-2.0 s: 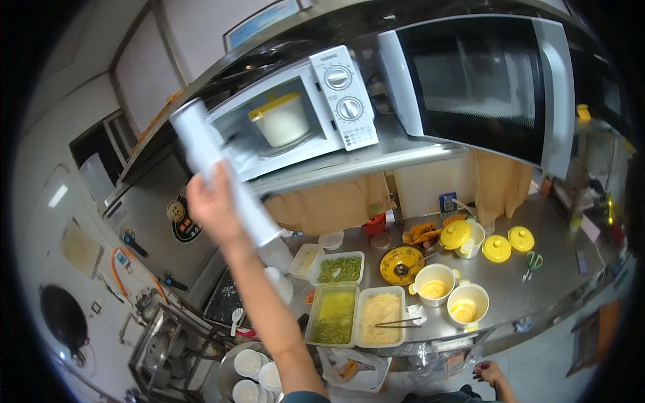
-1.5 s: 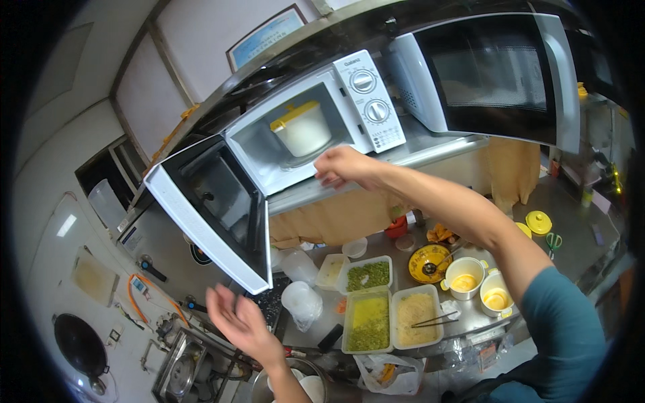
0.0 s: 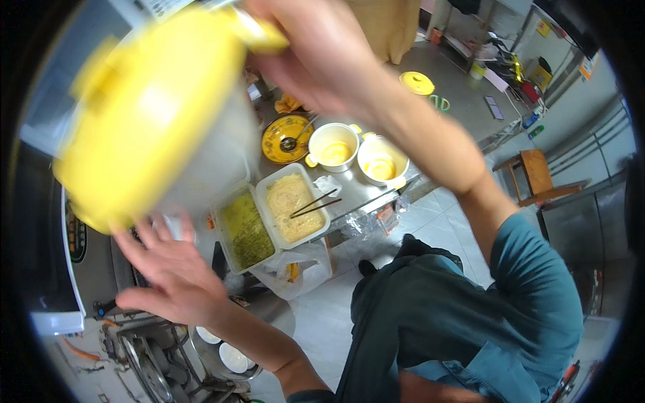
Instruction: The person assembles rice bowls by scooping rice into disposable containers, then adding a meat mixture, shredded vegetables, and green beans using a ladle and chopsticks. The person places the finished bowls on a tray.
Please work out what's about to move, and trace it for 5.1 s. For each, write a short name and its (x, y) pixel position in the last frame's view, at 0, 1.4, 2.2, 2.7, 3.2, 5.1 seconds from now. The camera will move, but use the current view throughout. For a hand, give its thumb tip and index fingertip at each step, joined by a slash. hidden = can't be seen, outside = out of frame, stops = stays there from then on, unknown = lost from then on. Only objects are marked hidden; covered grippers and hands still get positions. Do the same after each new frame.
white pot with yellow handles: (207, 151) (373, 159) (366, 160) stops
yellow pot lid: (146, 111) (369, 154) (392, 104) stops
silver and blue food pouch: hidden hidden (367, 159) (362, 144) (296, 150) (291, 126)
left hand: (134, 315)/(130, 230) (346, 157)/(340, 160) (362, 161)/(358, 165) (357, 147)/(353, 145) (281, 148)/(282, 156) (275, 124)/(273, 125)
right hand: (265, 30)/(243, 23) (393, 140)/(391, 139) (389, 100)/(388, 94) (383, 146)/(382, 135) (314, 140)/(315, 139) (310, 121)/(317, 120)

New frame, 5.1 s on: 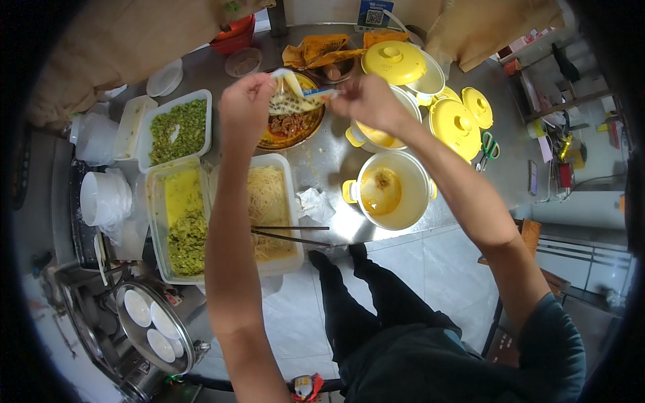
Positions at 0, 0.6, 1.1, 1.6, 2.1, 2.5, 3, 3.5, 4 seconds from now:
silver and blue food pouch: (295, 95) (312, 127) (232, 315) (231, 289) hidden hidden hidden hidden hidden
crumpled white tissue: (314, 205) (314, 205) (314, 205) (314, 205) (319, 213) (293, 206) hidden hidden hidden
left hand: (270, 85)/(268, 84) (286, 145)/(284, 140) (235, 338)/(232, 335) (277, 306)/(273, 301) (323, 235)/(316, 220) (312, 214)/(311, 204) (314, 219)/(307, 210) (361, 306)/(352, 301) (379, 313)/(376, 310)
right hand: (331, 102)/(342, 103) (358, 145)/(353, 140) (270, 319)/(256, 300) (332, 222)/(329, 203) (327, 225)/(328, 223) (369, 270)/(371, 246) (445, 243)/(445, 236) (439, 201)/(438, 199) (445, 201)/(445, 197)

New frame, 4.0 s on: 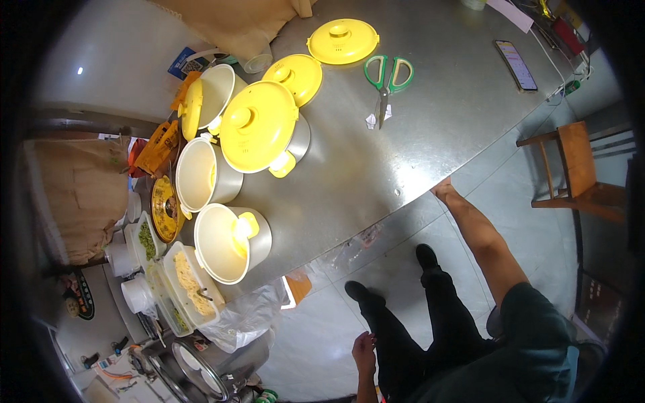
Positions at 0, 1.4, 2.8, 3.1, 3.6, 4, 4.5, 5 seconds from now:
white pot with yellow handles: (232, 243) (232, 243) (125, 200) (139, 196) (186, 241) (246, 257) stops
clear and blue meat pouch: hidden (232, 263) (124, 320) (151, 332) (147, 338) (202, 293) (249, 274) (246, 268)
left hand: (367, 336)/(367, 331) (219, 281)/(216, 276) (121, 340)/(121, 336) (145, 348)/(146, 345) (138, 356)/(137, 352) (202, 306)/(197, 302) (252, 291)/(249, 281) (248, 281)/(245, 274)
right hand: (421, 168)/(420, 163) (235, 224)/(228, 215) (141, 219)/(148, 212) (156, 216)/(160, 208) (204, 251)/(214, 251) (260, 221)/(285, 208) (230, 176)/(244, 195) (216, 181)/(230, 202)

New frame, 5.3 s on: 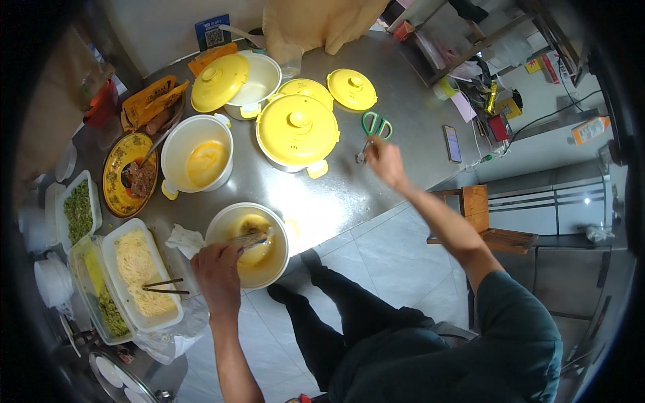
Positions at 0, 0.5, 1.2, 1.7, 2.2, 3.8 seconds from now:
clear and blue meat pouch: (249, 241) (245, 225) (254, 229) (263, 236) (236, 242) (158, 344)
green-handled scissors: (374, 131) (390, 154) (360, 220) (297, 205) (308, 225) (327, 200)
left hand: (239, 255)/(238, 248) (229, 227)/(223, 233) (248, 224)/(243, 218) (258, 231)/(257, 229) (281, 233)/(280, 225) (167, 348)/(163, 343)
right hand: (371, 149)/(367, 142) (403, 161)/(393, 144) (360, 236)/(351, 209) (313, 218)/(287, 194) (307, 233)/(290, 212) (332, 203)/(323, 188)

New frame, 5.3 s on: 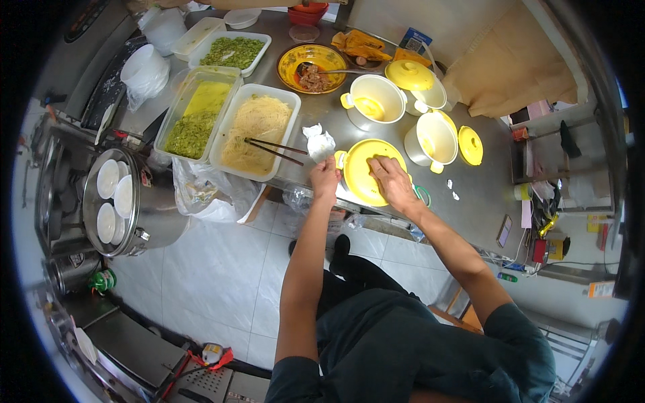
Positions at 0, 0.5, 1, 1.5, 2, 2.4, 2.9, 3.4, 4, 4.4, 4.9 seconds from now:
white pot with yellow handles: (371, 177) (372, 175) (372, 176) (377, 177) (526, 231) hidden hidden hidden hidden hidden hidden
yellow pot lid: (374, 171) (375, 169) (374, 167) (376, 170) (527, 224) hidden hidden hidden hidden hidden hidden
left hand: (332, 154)/(338, 162) (337, 159)/(337, 159) (354, 164)/(335, 150) (340, 156)/(334, 149) (578, 160)/(590, 98) unknown
right hand: (373, 176)/(370, 160) (374, 173)/(370, 158) (405, 171)/(398, 171) (388, 187)/(394, 166) (514, 235)/(502, 206) (615, 196)/(613, 156) unknown

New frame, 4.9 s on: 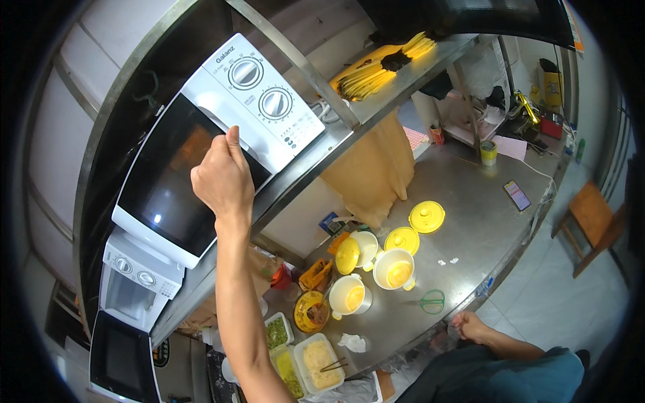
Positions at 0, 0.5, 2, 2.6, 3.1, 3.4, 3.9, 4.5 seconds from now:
crumpled white tissue: (353, 343) (353, 343) (353, 343) (351, 342) (339, 319) (349, 335) (346, 325) (337, 323)
left hand: (236, 133)/(232, 151) (280, 106)/(274, 104) outside outside/(386, 400) outside outside outside outside
right hand: (457, 326)/(454, 324) (460, 318)/(453, 312) (414, 330)/(412, 325) (360, 345)/(359, 344) (347, 323)/(344, 319) (362, 343)/(356, 336) (356, 327)/(355, 326) (360, 330)/(349, 326)

